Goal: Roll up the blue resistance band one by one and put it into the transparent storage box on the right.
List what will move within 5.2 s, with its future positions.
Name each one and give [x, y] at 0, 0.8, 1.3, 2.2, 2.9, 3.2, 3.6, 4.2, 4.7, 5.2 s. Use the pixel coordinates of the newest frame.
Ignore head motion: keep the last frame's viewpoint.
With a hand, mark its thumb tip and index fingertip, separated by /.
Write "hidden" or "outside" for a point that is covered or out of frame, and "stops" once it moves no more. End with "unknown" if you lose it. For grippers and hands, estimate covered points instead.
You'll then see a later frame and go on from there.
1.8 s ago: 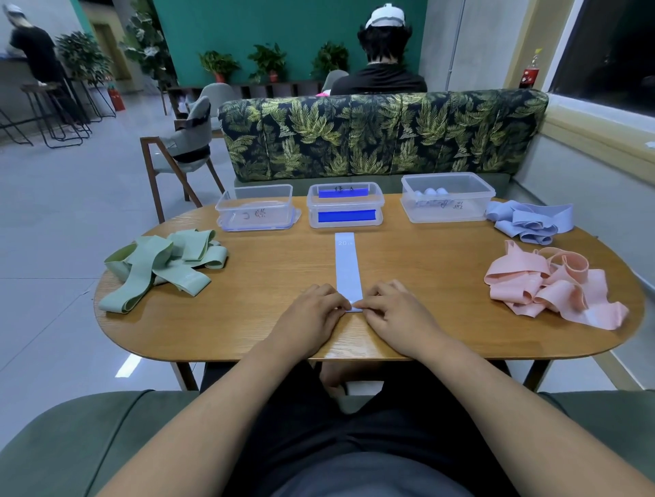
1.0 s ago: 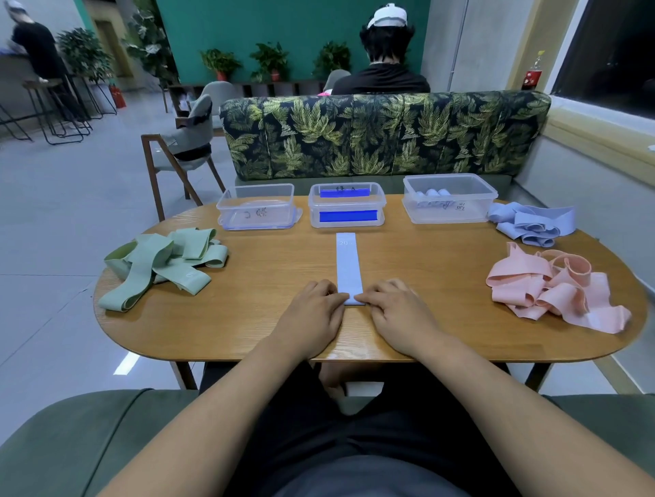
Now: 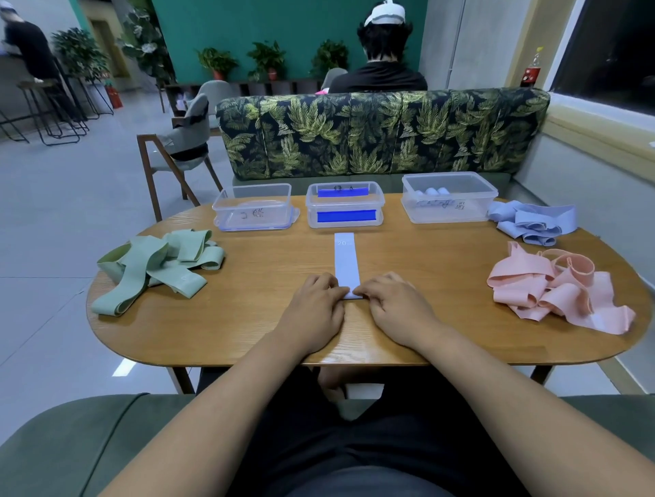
left hand: [340, 302]/[348, 294] [343, 300]/[340, 299] [342, 308]/[341, 309] [339, 312]/[339, 290] [335, 304]/[342, 295] [339, 300]/[341, 285] [340, 292]/[342, 284] [339, 285]/[339, 268] [339, 287]/[340, 276] [338, 274]/[339, 268]
right hand: [373, 299]/[355, 294] [360, 298]/[354, 298] [364, 310]/[358, 301] [365, 299]/[353, 299] [361, 300]/[355, 296] [358, 290]/[351, 290] [363, 278]/[350, 274] [358, 285]/[354, 278] stops

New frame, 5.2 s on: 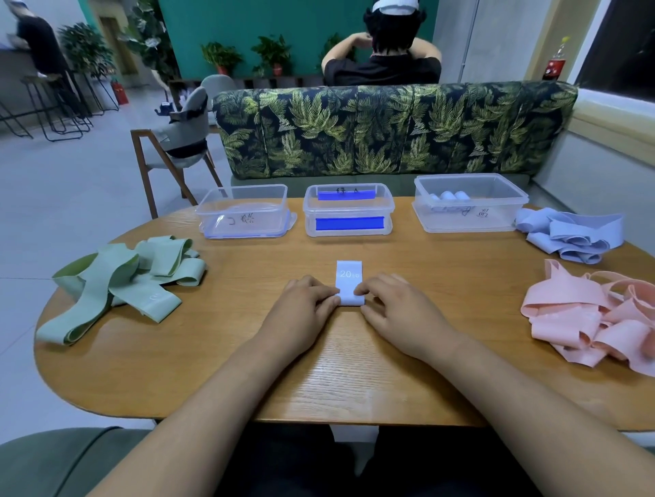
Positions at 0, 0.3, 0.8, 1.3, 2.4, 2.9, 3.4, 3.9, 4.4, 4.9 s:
light blue resistance band: [349, 285] [349, 284] [348, 288] [352, 285] [355, 284] [359, 277] [369, 277] [378, 274] stops
left hand: [337, 297]/[339, 288] [339, 297]/[338, 285] [345, 299]/[343, 293] [343, 286]/[343, 284] [341, 289]/[346, 277] [351, 287]/[353, 274] [365, 278]/[362, 268] [372, 272]/[374, 263] [381, 280]/[377, 265] [386, 293]/[371, 275]
right hand: [365, 306]/[359, 296] [360, 301]/[357, 290] [366, 297]/[358, 289] [367, 299]/[360, 287] [378, 296]/[359, 288] [400, 287]/[388, 255] [379, 294]/[372, 274] [385, 280]/[381, 265] [390, 272]/[383, 272] [385, 281]/[380, 275]

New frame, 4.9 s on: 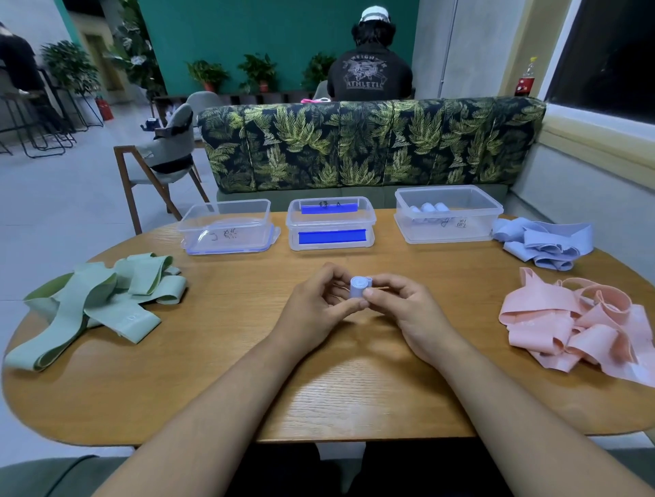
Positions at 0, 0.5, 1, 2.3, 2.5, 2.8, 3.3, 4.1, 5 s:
light blue resistance band: [359, 287] [379, 281] [437, 219] [453, 205] stops
light blue resistance band: [547, 248] [547, 248] [547, 248] [547, 248] [547, 248] [547, 248] [547, 248] [529, 262] [399, 232]
left hand: [367, 303]/[352, 286] [388, 295]/[379, 260] [443, 235]/[435, 205] [427, 230]/[421, 211] [425, 227]/[421, 204] [434, 237]/[440, 226] [432, 256]/[439, 245] [387, 287]/[393, 279] [350, 260]/[354, 246]
right hand: [365, 292]/[360, 286] [382, 272]/[376, 275] [438, 220]/[442, 211] [465, 197]/[464, 206] [484, 179]/[477, 190] [527, 206]/[516, 207] [552, 230]/[540, 225] [519, 265]/[516, 267] [416, 171]/[422, 166]

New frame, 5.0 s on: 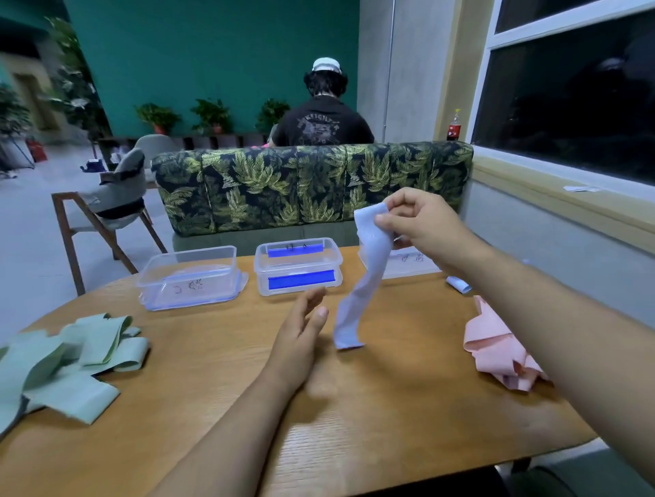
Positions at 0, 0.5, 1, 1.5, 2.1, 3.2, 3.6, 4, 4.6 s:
light blue resistance band: [368, 275] [352, 297] [348, 325] [357, 344] [358, 344] [359, 344] [375, 322] [364, 331] [343, 361]
left hand: [325, 307]/[327, 291] [350, 346]/[347, 334] [331, 351]/[336, 338] [347, 369]/[347, 343] [351, 377]/[348, 347] [339, 357]/[343, 357] [310, 350]/[315, 348] [317, 370]/[329, 374] [325, 328]/[330, 303]
right hand: [379, 220]/[384, 215] [363, 239]/[357, 232] [361, 289]/[362, 271] [376, 353]/[371, 352] [365, 364]/[362, 361] [380, 336]/[377, 336] [433, 298]/[427, 298] [408, 298]/[401, 298] [383, 321]/[377, 306]

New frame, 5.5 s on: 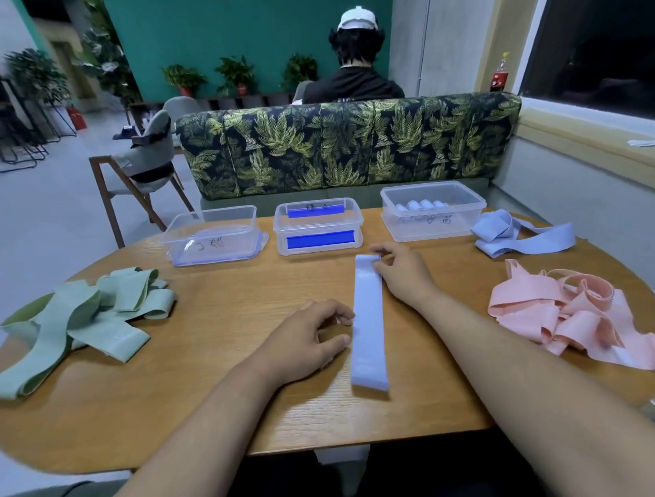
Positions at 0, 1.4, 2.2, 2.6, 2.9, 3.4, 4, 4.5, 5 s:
left hand: [345, 339]/[352, 320] [376, 398]/[372, 392] [373, 395]/[375, 393] [374, 392]/[374, 390] [377, 388]/[373, 386] [377, 395]/[373, 393] [381, 384]/[381, 385] [376, 387]/[380, 379] [371, 378]/[378, 356]
right hand: [381, 267]/[370, 250] [396, 400]/[392, 395] [403, 394]/[394, 396] [401, 397]/[393, 395] [396, 395]/[392, 390] [397, 398]/[397, 399] [396, 386]/[400, 383] [405, 387]/[391, 389] [395, 377]/[387, 369]

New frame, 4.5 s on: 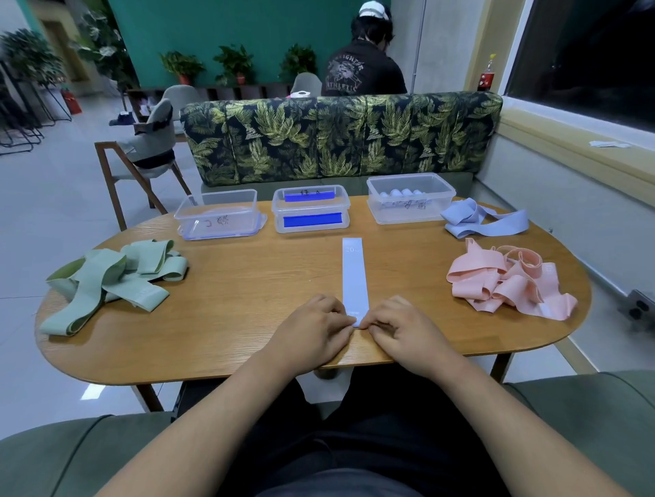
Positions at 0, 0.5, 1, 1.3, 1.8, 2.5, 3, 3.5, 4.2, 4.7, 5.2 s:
light blue resistance band: [354, 284] [354, 281] [354, 279] [353, 278] [354, 277] [353, 272] [354, 271] [352, 267] [353, 264] [352, 260] [351, 257]
left hand: [351, 327]/[355, 323] [347, 321]/[354, 306] [344, 321]/[351, 313] [342, 319]/[351, 308] [337, 316]/[347, 300] [338, 314]/[346, 291] [337, 320]/[355, 301] [340, 309]/[354, 283] [339, 305]/[351, 279] [336, 284]/[350, 270] [326, 276]/[350, 270]
right hand: [374, 328]/[362, 329] [367, 322]/[361, 316] [369, 318]/[362, 308] [375, 321]/[356, 313] [376, 319]/[358, 311] [363, 302]/[354, 292] [393, 295]/[377, 285] [379, 298]/[362, 286] [381, 291]/[367, 279] [376, 282]/[362, 275] [366, 279]/[362, 274]

